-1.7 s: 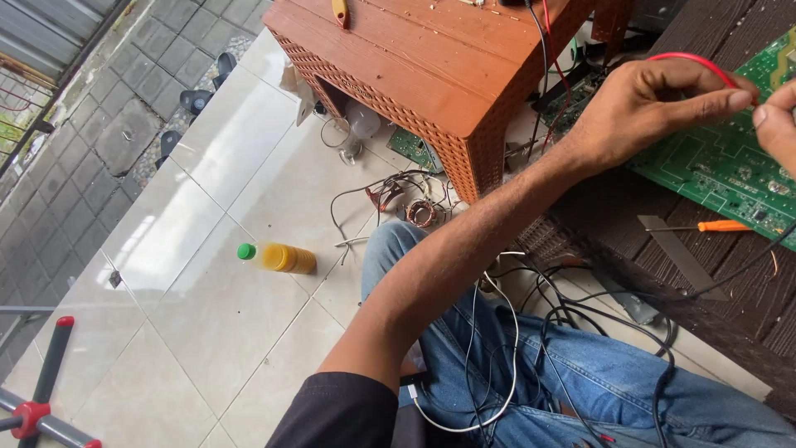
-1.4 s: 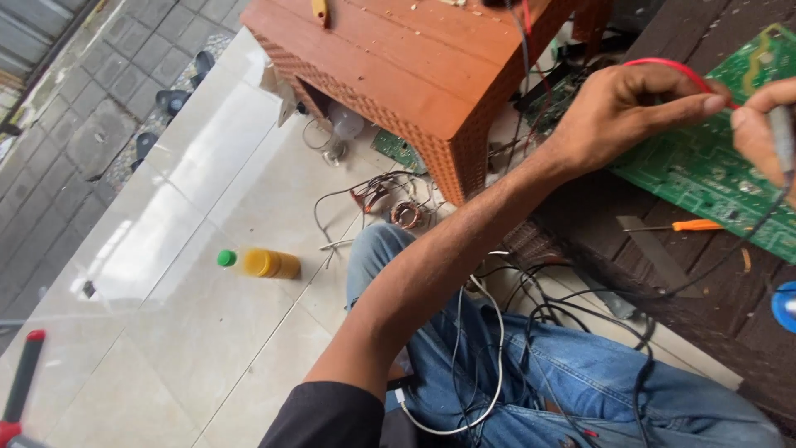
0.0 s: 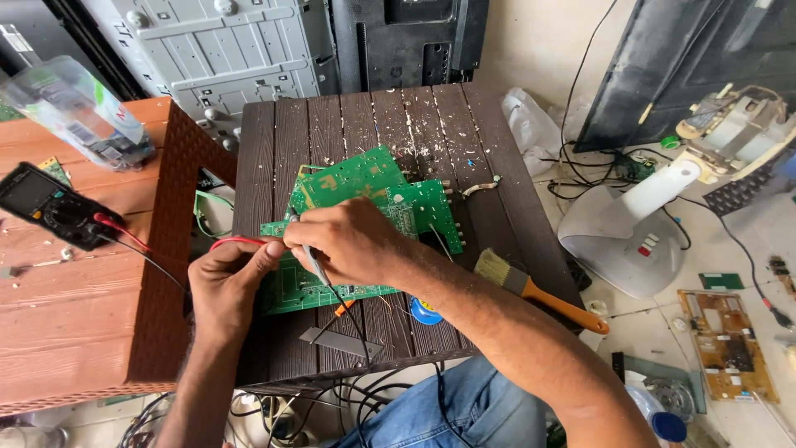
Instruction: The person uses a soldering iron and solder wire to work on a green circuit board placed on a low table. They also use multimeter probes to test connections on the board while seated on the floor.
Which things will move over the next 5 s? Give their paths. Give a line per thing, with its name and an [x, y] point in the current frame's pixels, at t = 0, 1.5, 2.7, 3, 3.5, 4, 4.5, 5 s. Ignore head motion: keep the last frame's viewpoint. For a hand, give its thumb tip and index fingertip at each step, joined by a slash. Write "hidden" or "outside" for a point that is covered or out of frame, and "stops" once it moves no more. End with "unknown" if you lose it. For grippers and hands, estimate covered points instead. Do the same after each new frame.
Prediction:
red multimeter probe: [266, 243] [220, 257] [231, 305] [233, 293] [259, 275] stops
grey multimeter probe: [310, 255] hidden [342, 216] [320, 239] [365, 222] [361, 215] stops
left hand: [282, 245]/[274, 260] [237, 257]/[237, 280] [252, 307]/[253, 308] [255, 294]/[248, 300] [284, 271]/[276, 280] [280, 271]/[276, 278] [280, 274]/[276, 281] [280, 280]/[276, 298]

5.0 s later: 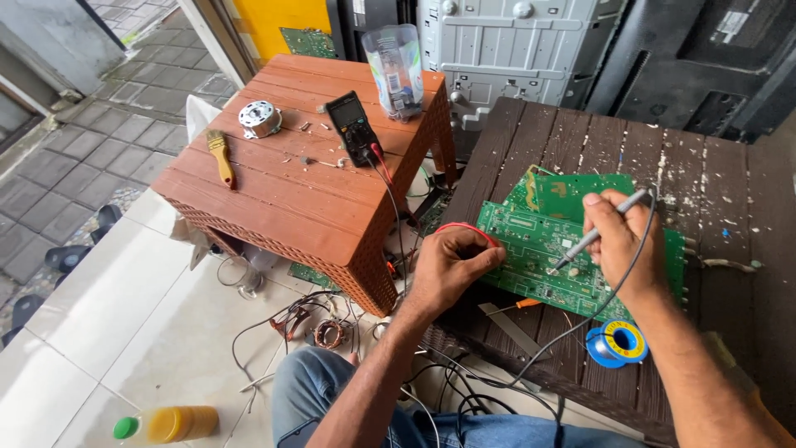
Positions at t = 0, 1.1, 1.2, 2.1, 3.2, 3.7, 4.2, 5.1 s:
red multimeter probe: [491, 241] [487, 241] [488, 237] [488, 239] [490, 239] [489, 238] [472, 208] [504, 200]
grey multimeter probe: [598, 230] [593, 236] [585, 231] [592, 227] [600, 226] [601, 227] [604, 233] [615, 211]
left hand: [504, 250]/[492, 263] [502, 251]/[494, 259] [502, 250]/[495, 258] [501, 248]/[490, 262] [506, 248]/[494, 254] [501, 246]/[490, 259] [485, 210]/[487, 221] [514, 210]/[511, 213]
right hand: [590, 198]/[590, 233] [583, 205]/[584, 236] [581, 207]/[579, 234] [590, 198]/[579, 227] [597, 194]/[587, 227] [597, 195]/[587, 229] [597, 198]/[589, 232] [627, 180]/[601, 211]

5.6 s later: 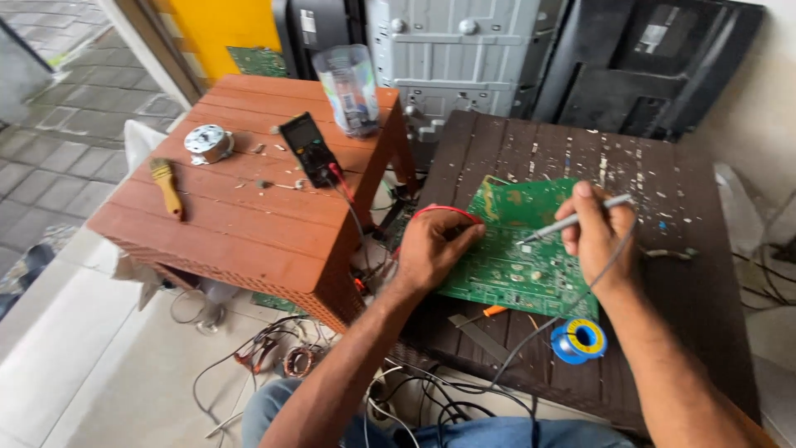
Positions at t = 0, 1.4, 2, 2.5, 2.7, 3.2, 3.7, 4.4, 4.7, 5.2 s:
red multimeter probe: [475, 220] [504, 237] [500, 232] stops
left hand: [484, 231]/[477, 234] [518, 252]/[513, 251] [510, 245]/[506, 246] [508, 239]/[505, 243] [507, 239]/[502, 244] [512, 239]/[504, 243] [512, 243]/[504, 245] [516, 243]/[507, 246] [516, 243]/[506, 245] [509, 241]/[506, 245]

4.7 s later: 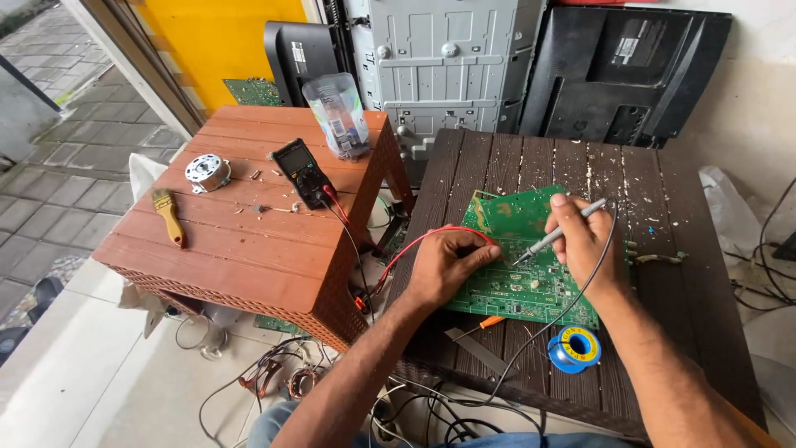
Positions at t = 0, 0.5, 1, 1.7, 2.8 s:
red multimeter probe: [489, 241] [488, 241] [467, 226] [469, 246] [465, 238]
left hand: [502, 251]/[494, 254] [496, 250]/[494, 254] [477, 231]/[474, 238] [477, 250]/[473, 252] [475, 247]/[476, 249]

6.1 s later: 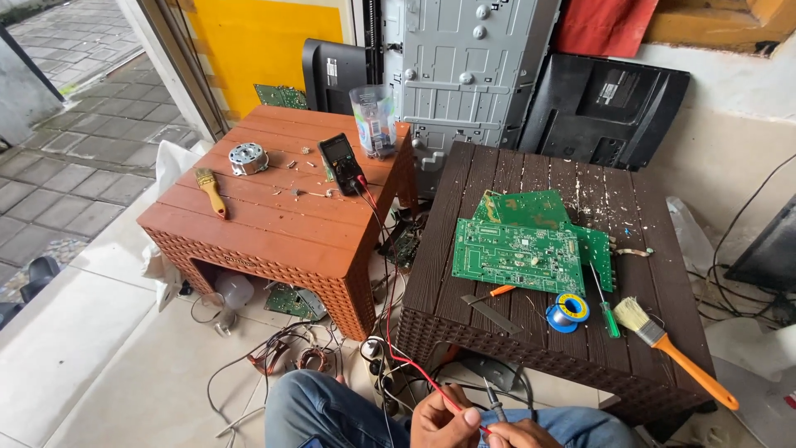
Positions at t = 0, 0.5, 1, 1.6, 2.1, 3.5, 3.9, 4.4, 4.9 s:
red multimeter probe: [458, 409] [456, 411] [429, 380] [441, 212] [447, 210] [451, 206] stops
grey multimeter probe: [496, 404] [501, 403] [532, 332] [573, 238] [541, 213] stops
left hand: [478, 410]/[462, 423] [480, 416]/[473, 418] [450, 379]/[442, 398] [462, 214]/[459, 215] [468, 209]/[462, 213] stops

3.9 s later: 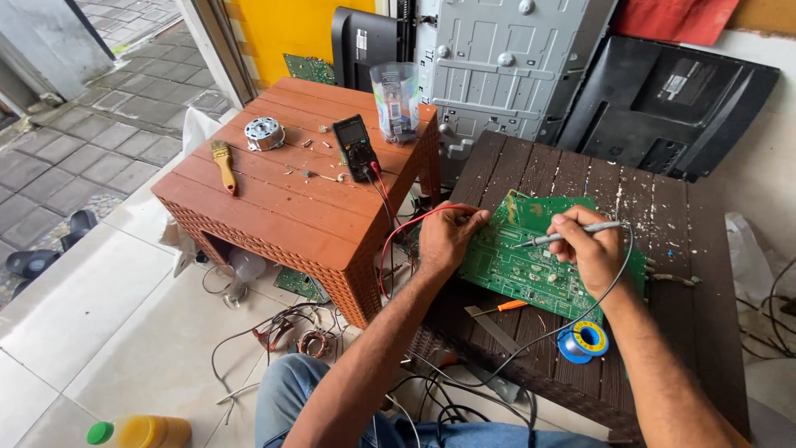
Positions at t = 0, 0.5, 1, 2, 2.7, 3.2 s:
red multimeter probe: [471, 210] [471, 209] [471, 210] [468, 209] [380, 183] [334, 154]
left hand: [491, 214]/[484, 217] [490, 214]/[484, 216] [489, 214]/[483, 217] [487, 211]/[481, 214] [380, 185]/[391, 176] [357, 159]/[338, 158]

